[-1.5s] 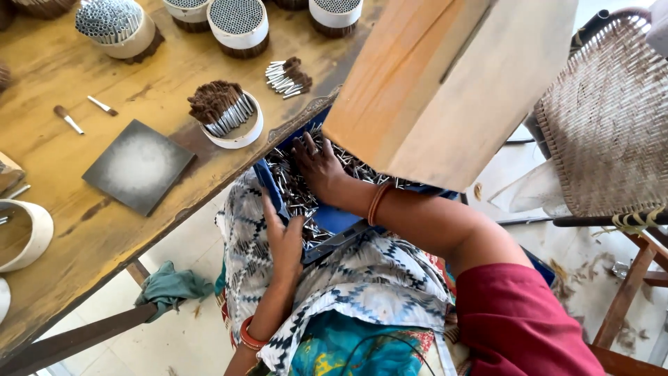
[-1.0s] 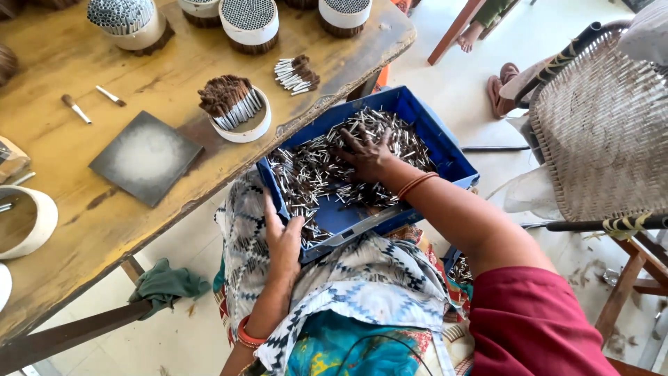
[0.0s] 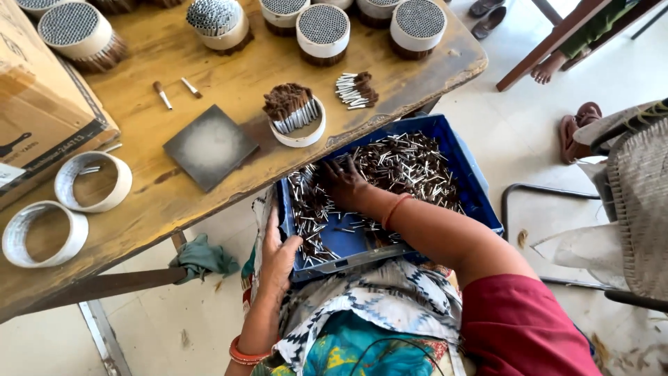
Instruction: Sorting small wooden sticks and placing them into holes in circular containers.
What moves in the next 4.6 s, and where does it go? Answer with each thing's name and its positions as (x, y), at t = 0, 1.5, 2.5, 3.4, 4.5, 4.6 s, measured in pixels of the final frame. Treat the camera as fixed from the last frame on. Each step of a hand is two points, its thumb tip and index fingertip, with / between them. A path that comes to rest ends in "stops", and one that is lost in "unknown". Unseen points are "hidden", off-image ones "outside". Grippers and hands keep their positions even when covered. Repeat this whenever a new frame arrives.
blue plastic crate: (384, 196) (368, 204) stops
bunch of small bristle-tipped sticks: hidden hidden (315, 185) (304, 186) (330, 183) (336, 192)
left hand: (297, 239)/(279, 198) (306, 212)/(296, 180) (313, 181)/(314, 180) (313, 177)/(319, 179) (338, 194)/(333, 181) (337, 207)/(336, 184)
right hand: (332, 195)/(318, 179) (323, 256)/(292, 204) (319, 194)/(322, 177) (312, 216)/(310, 180) (339, 183)/(344, 176) (328, 205)/(331, 171)

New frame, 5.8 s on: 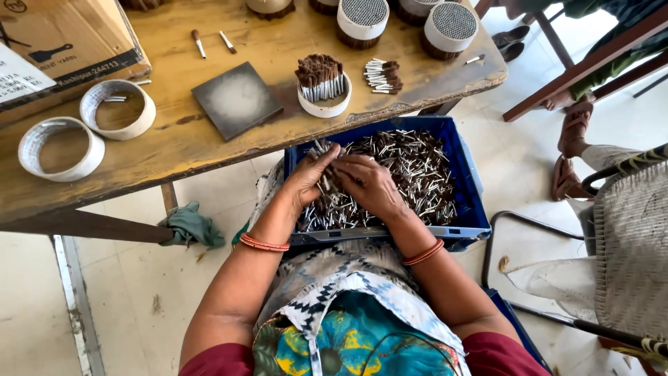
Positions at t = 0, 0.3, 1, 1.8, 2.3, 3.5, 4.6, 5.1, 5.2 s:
bunch of small bristle-tipped sticks: (325, 167) (339, 172) (329, 169) (325, 165) (329, 169) (326, 148) (331, 153) (339, 160) (336, 163)
left hand: (333, 145)/(344, 153) (349, 180)/(339, 161) (346, 161)/(345, 162) (338, 158)/(339, 157) (341, 163)/(340, 163) (341, 147)/(342, 150) (345, 153)/(345, 154) (352, 160)/(350, 160) (349, 163)/(348, 163)
right hand: (347, 170)/(339, 158) (341, 176)/(341, 144) (363, 165)/(360, 152) (329, 193)/(337, 189) (231, 366)/(219, 373) outside outside outside (258, 314)/(227, 286)

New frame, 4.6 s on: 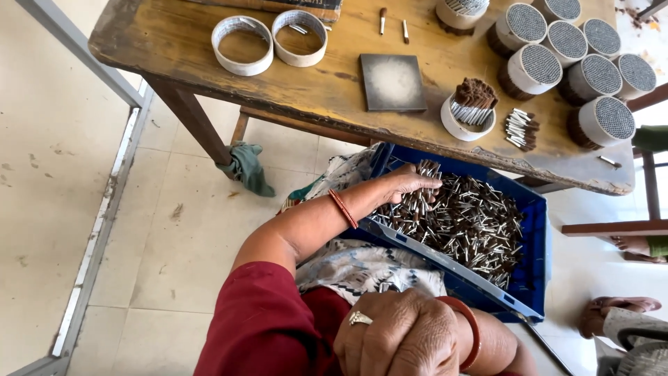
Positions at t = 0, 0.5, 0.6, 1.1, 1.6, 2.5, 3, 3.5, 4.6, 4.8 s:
bunch of small bristle-tipped sticks: (427, 178) (430, 187) (425, 189) (425, 199) (423, 200) (452, 207) (434, 194) (420, 196) (420, 189) (429, 200)
left hand: (441, 184)/(437, 185) (442, 193)/(439, 192) (438, 195)/(436, 194) (438, 206)/(435, 202) (435, 210)/(434, 203) (442, 223)/(451, 201) (445, 186)/(441, 192) (421, 219)/(415, 201) (431, 187)/(431, 187) (430, 218)/(437, 205)
right hand: outside (336, 349)/(320, 338) (349, 282)/(334, 244) (557, 303)/(499, 285) (464, 279)/(442, 233) (459, 215)/(471, 192) (451, 215)/(453, 201) (444, 212)/(437, 199) (417, 220)/(434, 190) (415, 221)/(442, 176)

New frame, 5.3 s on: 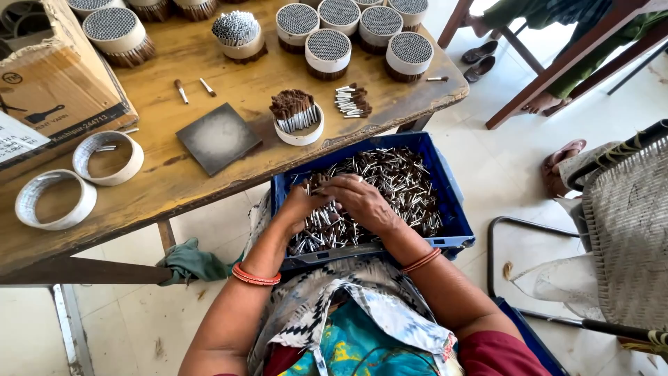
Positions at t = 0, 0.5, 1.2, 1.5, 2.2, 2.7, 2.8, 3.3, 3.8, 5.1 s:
left hand: (332, 196)/(333, 187) (335, 198)/(331, 180) (338, 204)/(341, 187) (333, 201)/(329, 190) (320, 173)/(324, 175) (323, 182)/(322, 179) (324, 186)/(329, 178) (340, 209)/(343, 187) (328, 190)/(325, 178) (335, 212)/(337, 203)
right hand: (336, 203)/(325, 189) (335, 191)/(330, 171) (319, 221)/(312, 173) (337, 204)/(324, 194) (326, 221)/(307, 214) (320, 225)/(315, 205) (313, 224)/(307, 179) (317, 226)/(312, 171) (335, 197)/(329, 186) (322, 222)/(308, 185)

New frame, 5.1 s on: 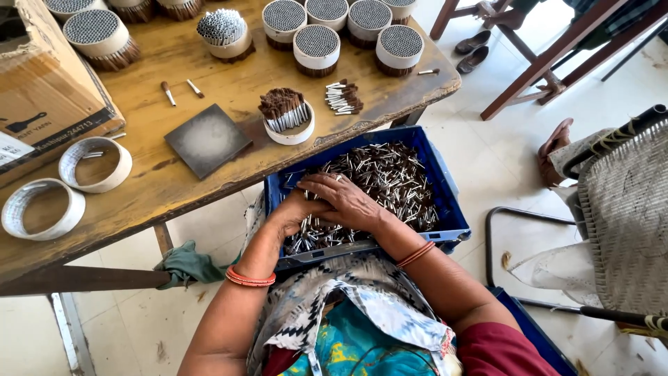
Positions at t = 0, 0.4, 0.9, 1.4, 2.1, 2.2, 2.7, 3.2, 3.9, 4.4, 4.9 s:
left hand: (330, 208)/(333, 199) (326, 198)/(320, 186) (327, 195)/(325, 184) (328, 202)/(326, 180) (323, 199)/(320, 185) (323, 197)/(314, 187) (313, 172)/(316, 171) (315, 188)/(316, 183) (322, 200)/(325, 190) (322, 193)/(324, 189) (325, 201)/(323, 191)
right hand: (316, 219)/(300, 183) (321, 202)/(311, 186) (319, 196)/(318, 157) (314, 217)/(300, 174) (317, 204)/(310, 193) (317, 207)/(311, 196) (321, 221)/(303, 214) (313, 225)/(311, 204) (320, 206)/(314, 194) (335, 188)/(330, 183) (397, 142)/(399, 133)

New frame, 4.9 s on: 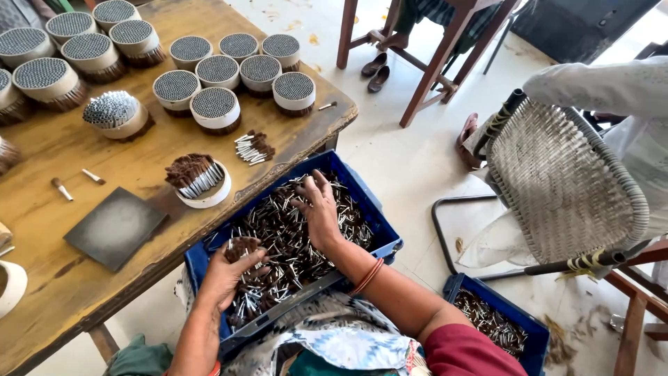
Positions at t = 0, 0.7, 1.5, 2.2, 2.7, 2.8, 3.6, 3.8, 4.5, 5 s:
bunch of small bristle-tipped sticks: (245, 255) (262, 247) (262, 243) (264, 236) (260, 231) (259, 233) (252, 233) (256, 238) (267, 234) (263, 236)
left hand: (258, 254)/(256, 244) (276, 261)/(247, 214) (274, 260)/(258, 228) (286, 245)/(284, 226) (279, 230)/(276, 221) (268, 222)/(271, 219) (260, 219)/(264, 217) (266, 229)/(268, 219) (280, 239)/(272, 222) (277, 238)/(274, 230)
right hand: (311, 180)/(313, 170) (256, 242)/(252, 239) (267, 226)/(265, 221) (258, 273)/(248, 216) (274, 232)/(268, 223) (275, 230)/(272, 221) (263, 236)/(262, 222) (251, 269)/(246, 216) (273, 243)/(263, 235) (274, 251)/(261, 239)

